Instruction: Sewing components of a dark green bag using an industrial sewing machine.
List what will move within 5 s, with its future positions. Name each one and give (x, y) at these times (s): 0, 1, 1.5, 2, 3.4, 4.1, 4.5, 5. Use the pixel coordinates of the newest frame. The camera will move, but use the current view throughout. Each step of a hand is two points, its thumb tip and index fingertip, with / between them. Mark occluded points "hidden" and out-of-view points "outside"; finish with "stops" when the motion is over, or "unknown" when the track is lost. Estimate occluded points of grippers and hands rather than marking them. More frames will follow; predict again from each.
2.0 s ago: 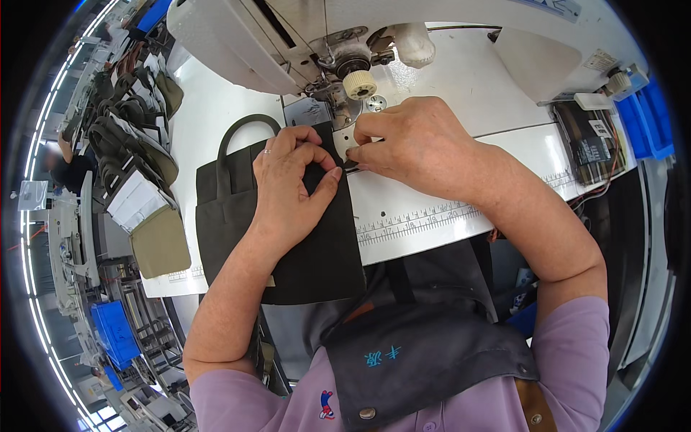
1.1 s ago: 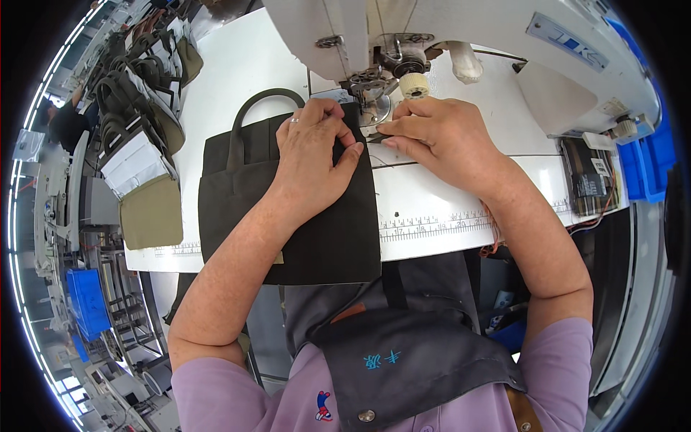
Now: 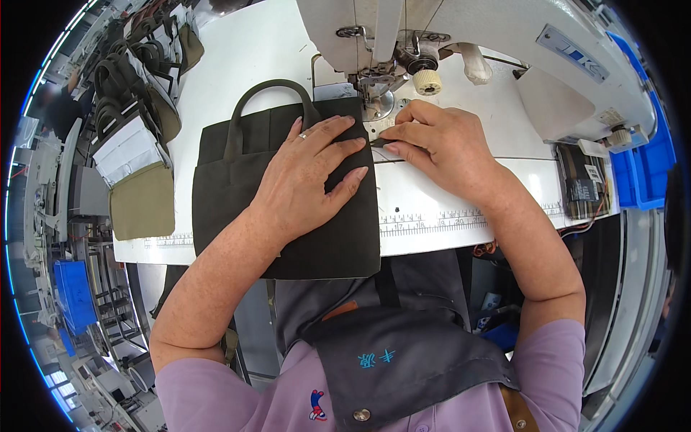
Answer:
dark green bag panel with handle: (285, 189) (290, 153) (291, 154) (291, 153) (287, 148) (288, 142) (292, 144) (289, 149)
black metal thread snips: (383, 141) (397, 113) (404, 109) (411, 111) (440, 101) (399, 115) (387, 121) (381, 121)
left hand: (355, 173)/(359, 142) (359, 125)/(357, 100) (363, 129)/(355, 102) (359, 129)/(354, 101) (354, 125)/(352, 97) (345, 111)/(331, 94) (357, 135)/(341, 129) (344, 125)/(335, 123)
right hand: (391, 146)/(391, 135) (397, 121)/(401, 107) (404, 117)/(410, 106) (403, 119)/(409, 109) (409, 91)/(408, 96) (402, 123)/(403, 106) (395, 127)/(390, 117) (387, 125)/(381, 120)

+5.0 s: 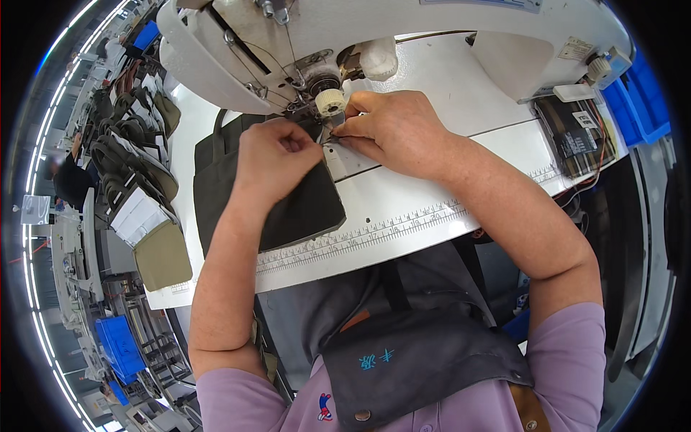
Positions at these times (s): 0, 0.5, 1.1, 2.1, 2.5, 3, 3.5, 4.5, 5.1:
dark green bag panel with handle: (268, 186) (267, 184) (271, 183) (269, 184) (266, 182) (260, 166) (256, 157) stops
black metal thread snips: (341, 137) hidden hidden hidden (367, 169) (366, 156) (374, 143) (365, 176) (364, 179)
left hand: (311, 150)/(303, 150) (310, 153)/(305, 152) (321, 170)/(322, 153) (325, 187)/(325, 149) (330, 196)/(328, 156) (324, 172)/(324, 141) (327, 190)/(320, 161) (320, 184)/(321, 171) (312, 181)/(317, 166)
right hand: (348, 139)/(342, 136) (350, 151)/(347, 144) (353, 147)/(349, 138) (360, 145)/(358, 141) (369, 165)/(347, 148) (368, 156)/(342, 132) (376, 144)/(353, 130) (351, 171)/(339, 165) (348, 167)/(342, 163)

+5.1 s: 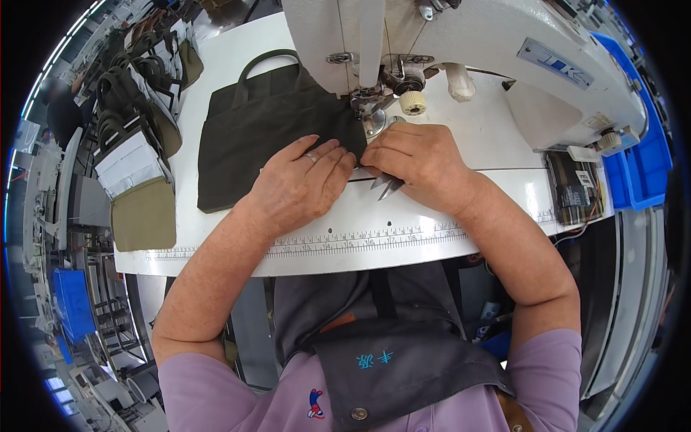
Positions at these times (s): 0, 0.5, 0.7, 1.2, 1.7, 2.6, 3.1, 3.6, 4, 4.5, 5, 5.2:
dark green bag panel with handle: (281, 132) (283, 130) (282, 130) (279, 119) (274, 101) (279, 195) (278, 191) (302, 210) (297, 199) (302, 200) stops
black metal thread snips: (390, 184) (386, 192) (389, 194) (397, 176) (390, 158) (388, 153) (388, 153) (388, 154) (386, 150) (425, 262) (407, 272) (406, 271)
left hand: (333, 172)/(345, 159) (331, 180)/(347, 162) (328, 190)/(351, 168) (315, 172)/(357, 158) (316, 130)/(351, 118) (355, 164)/(356, 127) (349, 150)/(351, 118) (360, 155)/(348, 114) (355, 145)/(346, 109) (363, 283)/(367, 231) (351, 274)/(356, 260) (339, 267)/(345, 266)
right hand: (376, 168)/(373, 163) (380, 175)/(373, 170) (378, 180)/(374, 174) (385, 179)/(376, 164) (387, 160)/(371, 128) (388, 157)/(371, 128) (386, 156)/(373, 128) (386, 156)/(371, 128) (386, 153)/(370, 127) (408, 257)/(411, 248) (372, 272)/(378, 290) (368, 273)/(376, 290)

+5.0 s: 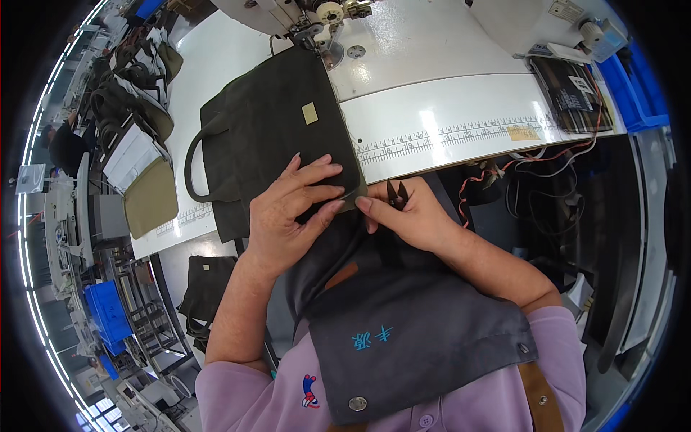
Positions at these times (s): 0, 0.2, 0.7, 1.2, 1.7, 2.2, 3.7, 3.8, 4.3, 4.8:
dark green bag panel with handle: (279, 140) (275, 139) (281, 144) (277, 138) (269, 134) (271, 133) (254, 75) (254, 74) (257, 72) (249, 58)
black metal thread snips: (397, 197) (397, 197) (399, 198) (390, 225) (372, 233) (381, 230) (356, 96) (359, 91) (372, 100) (364, 88)
left hand: (337, 205)/(336, 188) (320, 197)/(322, 192) (349, 214)/(356, 197) (342, 214)/(348, 201) (263, 195)/(275, 159) (312, 196)/(325, 153) (310, 99)/(313, 80) (302, 107)/(317, 84) (284, 113)/(326, 91) (283, 84)/(318, 62)
right hand: (358, 200)/(370, 221) (356, 203)/(368, 221) (361, 208)/(373, 223) (379, 201)/(371, 184) (360, 194)/(354, 189) (376, 199)/(376, 193) (346, 95)/(338, 88) (345, 95)/(337, 86) (357, 101)/(345, 90) (361, 91)/(339, 68)

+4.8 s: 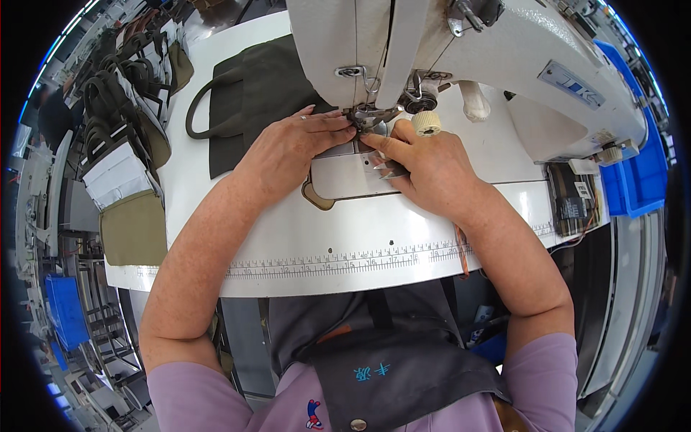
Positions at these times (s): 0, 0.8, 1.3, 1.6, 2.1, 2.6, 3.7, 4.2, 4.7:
dark green bag panel with handle: (276, 102) (259, 126) (254, 132) (256, 133) (278, 212) (281, 210) (286, 204) (287, 201) (282, 173)
left hand: (308, 143)/(351, 128) (315, 155)/(346, 124) (319, 161)/(346, 122) (330, 155)/(346, 123) (345, 180)/(343, 128) (354, 178)/(347, 128) (339, 198)/(336, 197) (348, 215)/(360, 190) (347, 175)/(357, 149)
right hand: (388, 172)/(371, 140) (388, 168)/(366, 137) (387, 167)/(370, 140) (388, 167)/(371, 140) (386, 167)/(370, 138) (387, 166)/(368, 140) (389, 189)/(381, 181) (382, 192)/(392, 186) (384, 161)/(382, 152)

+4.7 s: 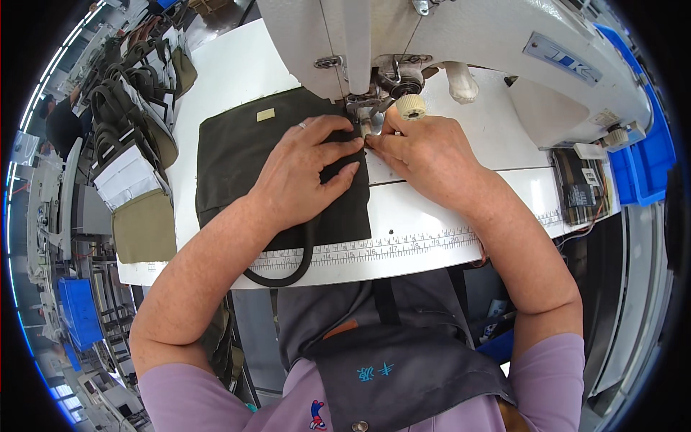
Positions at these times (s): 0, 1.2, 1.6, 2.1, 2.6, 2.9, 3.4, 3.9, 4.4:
dark green bag panel with handle: (283, 167) (280, 158) (280, 157) (276, 135) (275, 117) (271, 137) (273, 210) (137, 311) (196, 316)
black metal thread snips: hidden (386, 199) (387, 206) (383, 179) (406, 137) (418, 131) (413, 136) (431, 123) (437, 121)
left hand: (347, 167)/(356, 141) (334, 180)/(351, 165) (343, 206)/(351, 168) (341, 166)/(349, 135) (339, 137)/(342, 116) (331, 182)/(340, 144) (274, 321)/(252, 299) (88, 372)/(86, 355) (161, 350)/(172, 349)
right hand: (383, 152)/(381, 143) (389, 202)/(373, 183) (392, 203)/(377, 179) (386, 185)/(372, 150) (406, 151)/(398, 130) (412, 137)/(407, 124) (404, 141)/(396, 125) (416, 122)/(410, 110) (423, 122)/(415, 109)

